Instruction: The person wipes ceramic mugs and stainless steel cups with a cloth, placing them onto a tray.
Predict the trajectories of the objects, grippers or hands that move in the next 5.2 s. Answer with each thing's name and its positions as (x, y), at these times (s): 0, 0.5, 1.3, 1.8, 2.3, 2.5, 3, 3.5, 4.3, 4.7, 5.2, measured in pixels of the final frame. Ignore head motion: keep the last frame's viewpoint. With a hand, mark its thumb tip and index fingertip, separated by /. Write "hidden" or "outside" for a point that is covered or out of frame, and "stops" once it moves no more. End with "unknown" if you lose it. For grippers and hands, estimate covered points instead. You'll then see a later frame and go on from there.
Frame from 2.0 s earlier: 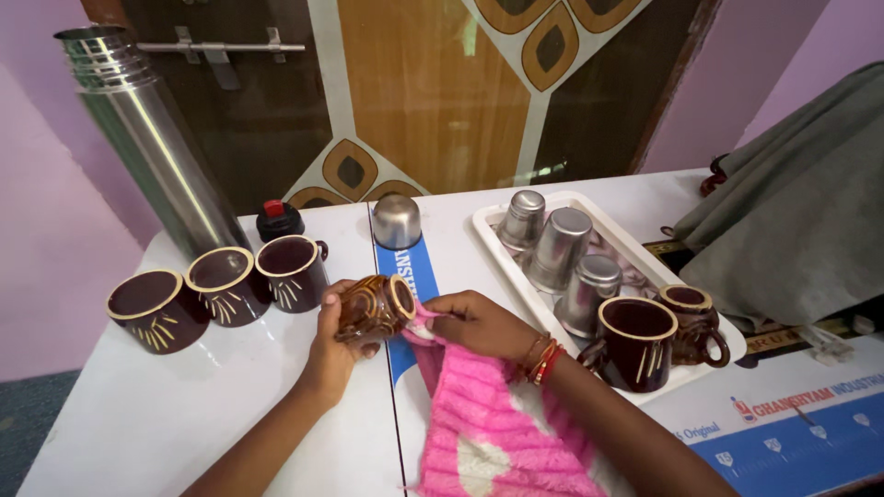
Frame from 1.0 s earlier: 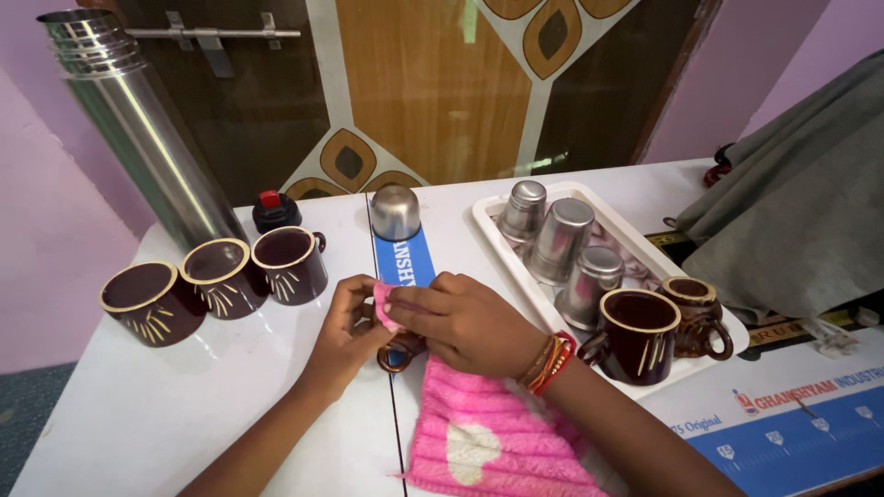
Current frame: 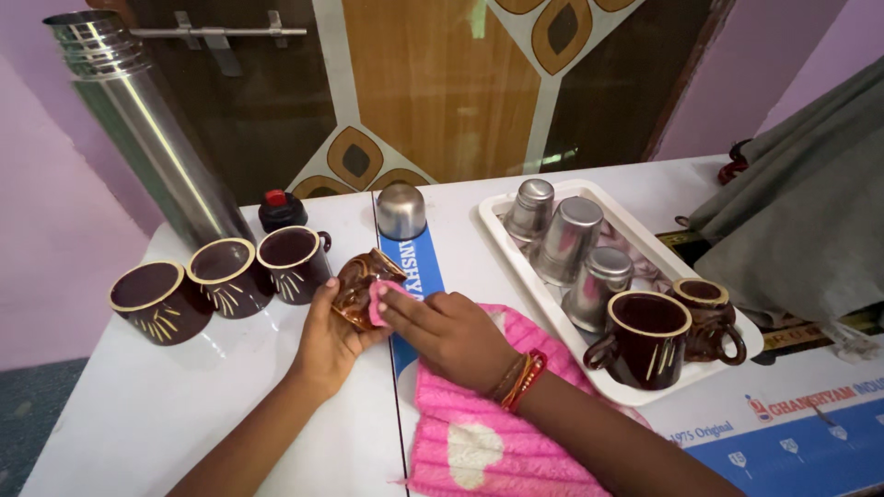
amber-brown patterned ceramic mug: (363, 286) (370, 292) (367, 300) (359, 308) (357, 307) (370, 309) (373, 300) (378, 295) (365, 280) (374, 294) (418, 327)
pink cloth with white hearts: (490, 421) (493, 418) (493, 416) (494, 414) (488, 414) (489, 418) (488, 416) (492, 414) (488, 419) (486, 408) (490, 403)
left hand: (331, 283)/(370, 279) (342, 285)/(380, 285) (339, 282)/(391, 289) (326, 276)/(382, 281) (330, 284)/(375, 280) (333, 282)/(360, 280) (337, 286)/(368, 279) (376, 317)/(377, 263) (385, 317)/(354, 262) (403, 324)/(355, 270) (419, 364)/(403, 305)
right hand: (419, 335)/(382, 307) (430, 316)/(391, 281) (430, 333)/(386, 294) (425, 336)/(382, 298) (416, 334)/(372, 317) (428, 321)/(394, 280) (401, 354)/(363, 353) (428, 325)/(399, 277) (423, 327)/(391, 299) (429, 296)/(414, 280) (446, 279)/(429, 259)

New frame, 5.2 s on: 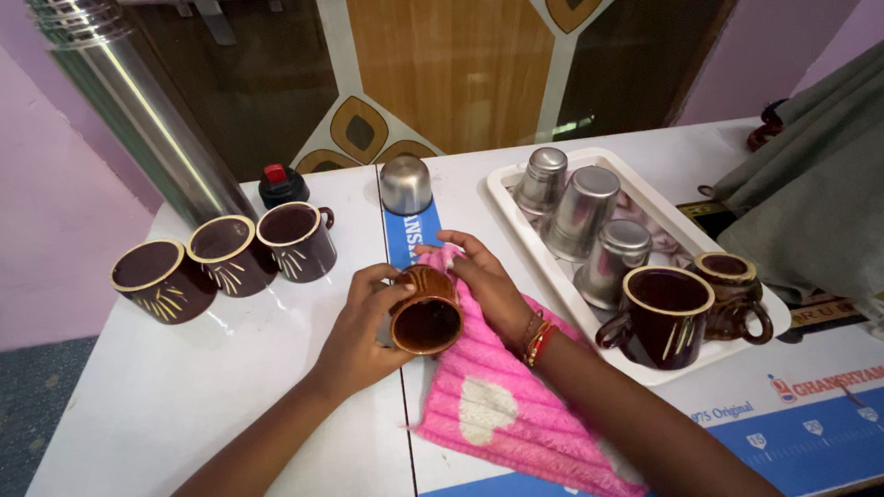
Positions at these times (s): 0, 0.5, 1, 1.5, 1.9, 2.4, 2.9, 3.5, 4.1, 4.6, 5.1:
amber-brown patterned ceramic mug: (424, 309) (423, 301) (413, 289) (388, 269) (382, 265) (390, 273) (417, 288) (345, 256) (411, 289) (432, 298) (422, 296)
pink cloth with white hearts: (500, 387) (500, 378) (502, 371) (520, 387) (525, 388) (522, 394) (512, 417) (507, 400) (539, 387) stops
left hand: (426, 346)/(408, 286) (427, 334)/(401, 273) (415, 318)/(389, 262) (399, 298)/(364, 249) (395, 294)/(356, 246) (406, 301)/(373, 253) (413, 330)/(420, 287) (390, 284)/(321, 242) (432, 336)/(379, 267) (439, 350)/(393, 264) (416, 326)/(380, 275)
right hand: (454, 259)/(435, 237) (455, 253)/(464, 237) (456, 248)/(457, 234) (480, 275)/(474, 258) (488, 305)/(470, 275) (465, 305)/(451, 288) (439, 337)/(422, 323) (444, 313)/(431, 288) (440, 290)/(424, 248) (458, 280)/(439, 248) (460, 296)/(429, 236)

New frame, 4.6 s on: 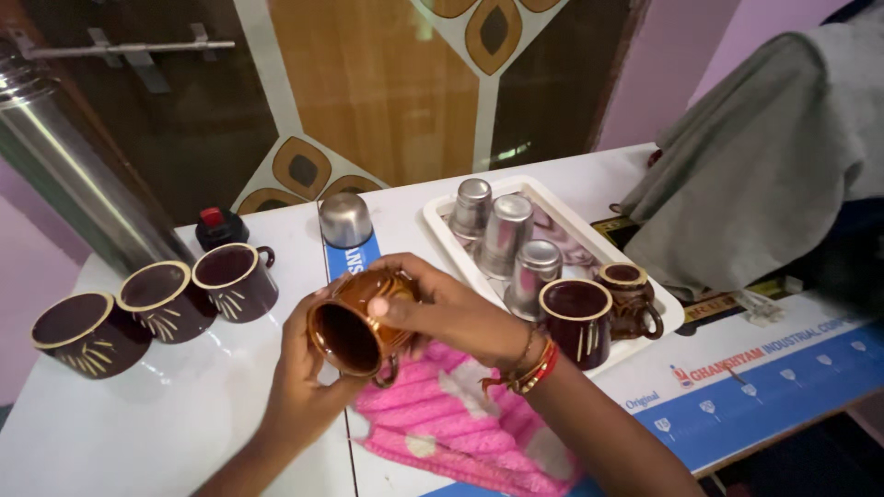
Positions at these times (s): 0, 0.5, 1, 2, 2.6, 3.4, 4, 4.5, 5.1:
amber-brown patterned ceramic mug: (363, 323) (352, 322) (537, 219) (593, 252) (591, 255) (602, 259) (592, 255) stops
pink cloth with white hearts: (449, 414) (449, 414) (449, 414) (449, 414) (449, 414) (449, 414) (449, 414) (431, 399) (425, 394)
left hand: (376, 372)/(327, 294) (350, 351)/(311, 306) (405, 381)/(394, 320) (388, 372)/(398, 359) (386, 371)/(390, 351) (387, 374)/(396, 352) (389, 376)/(397, 348) (370, 354)/(368, 335) (360, 354)/(354, 327)
right hand: (382, 304)/(369, 276) (381, 319)/(356, 267) (566, 256)/(545, 169) (601, 263)/(594, 217) (594, 262)/(587, 220) (590, 252)/(610, 245) (544, 207)/(550, 174) (347, 283)/(335, 266) (405, 337)/(395, 298)

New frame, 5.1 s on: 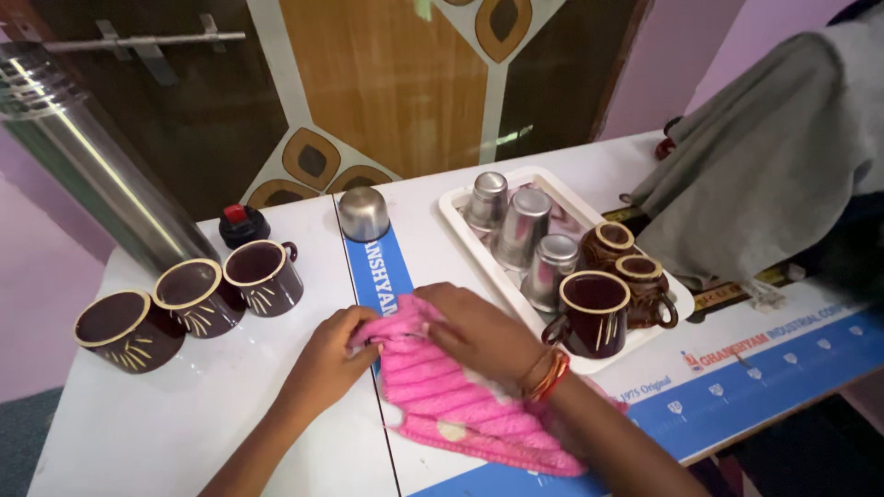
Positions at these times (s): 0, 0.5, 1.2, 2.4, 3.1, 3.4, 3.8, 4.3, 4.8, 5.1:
pink cloth with white hearts: (456, 389) (446, 395) (439, 384) (451, 398) (449, 375) (447, 386) (447, 387) (441, 406) (428, 386) (425, 377)
dark maroon mug with cream rim: (264, 277) (264, 277) (291, 278) (373, 324) (406, 308) (413, 302) (408, 300) (371, 348) (375, 339) (371, 331)
domed steel flask cup: (363, 214) (363, 214) (363, 214) (363, 214) (363, 214) (362, 227) (321, 228) (312, 225) stops
left hand: (380, 349)/(373, 323) (384, 340)/(351, 294) (329, 312)/(305, 275) (381, 358)/(354, 294) (353, 320)/(333, 275) (363, 237)/(372, 194) (315, 239)/(337, 192) (334, 312)/(363, 306) (336, 313)/(354, 301) (326, 315)/(342, 302)
right hand: (428, 332)/(416, 295) (402, 358)/(388, 315) (407, 332)/(388, 297) (392, 356)/(371, 313) (418, 315)/(433, 263) (425, 304)/(439, 256) (422, 305)/(432, 263) (391, 389)/(369, 340) (403, 329)/(403, 312) (410, 330)/(385, 292)

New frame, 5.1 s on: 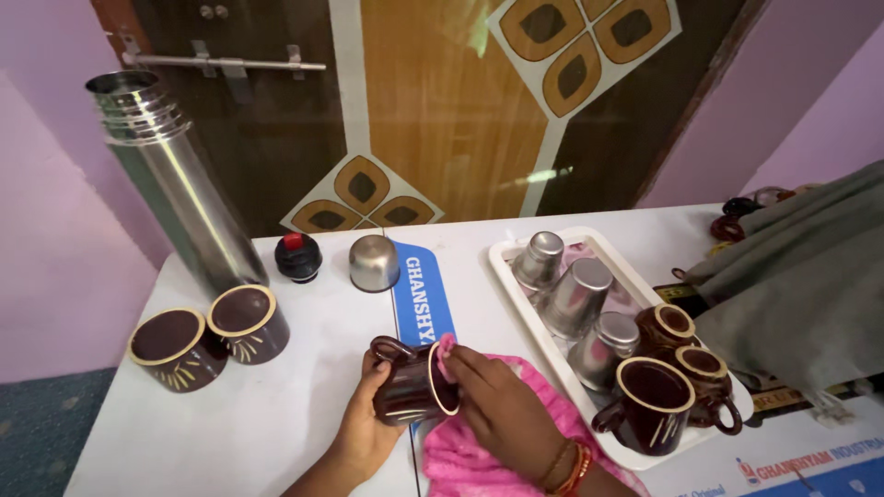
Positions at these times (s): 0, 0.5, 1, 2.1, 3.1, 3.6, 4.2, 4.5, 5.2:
pink cloth with white hearts: (470, 449) (465, 449) (466, 441) (500, 400) (509, 398) (513, 399) (508, 394) (485, 439) (482, 433)
right hand: (463, 400)/(445, 357) (462, 427)/(440, 387) (463, 427)/(439, 389) (465, 434)/(446, 382) (466, 440)/(437, 407) (466, 441)/(442, 404) (472, 439)/(448, 422) (482, 417)/(457, 372) (473, 424)/(454, 384)

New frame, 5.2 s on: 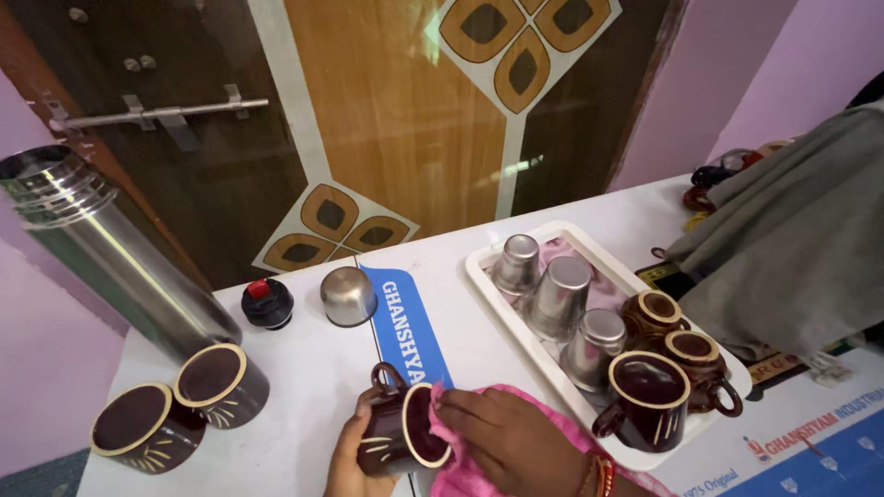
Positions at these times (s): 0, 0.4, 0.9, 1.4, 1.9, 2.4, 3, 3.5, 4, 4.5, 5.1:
pink cloth with white hearts: (477, 463) (506, 431) (500, 413) (501, 416) (482, 467) (494, 478) (471, 479) stops
dark maroon mug with cream rim: (401, 429) (405, 437) (409, 431) (401, 424) (402, 408) (423, 392) (421, 388) (421, 394) (414, 391) (420, 393) (425, 395)
left hand: (361, 412)/(383, 392) (376, 418)/(399, 394) (370, 407)/(395, 386) (355, 405)/(384, 385) (350, 398)/(378, 372) (380, 383)/(388, 372) (392, 378)/(394, 362) (386, 380)/(396, 361) (377, 376)/(399, 360) (386, 379)/(399, 362) (394, 380)/(405, 366)
right hand: (467, 453)/(440, 415) (478, 462)/(435, 418) (472, 471)/(437, 445) (465, 468)/(431, 436) (451, 423)/(430, 380) (450, 368)/(437, 361) (466, 388)/(449, 365) (467, 404)/(445, 377) (463, 417)/(439, 373) (476, 411)/(450, 382) (471, 421)/(457, 380)

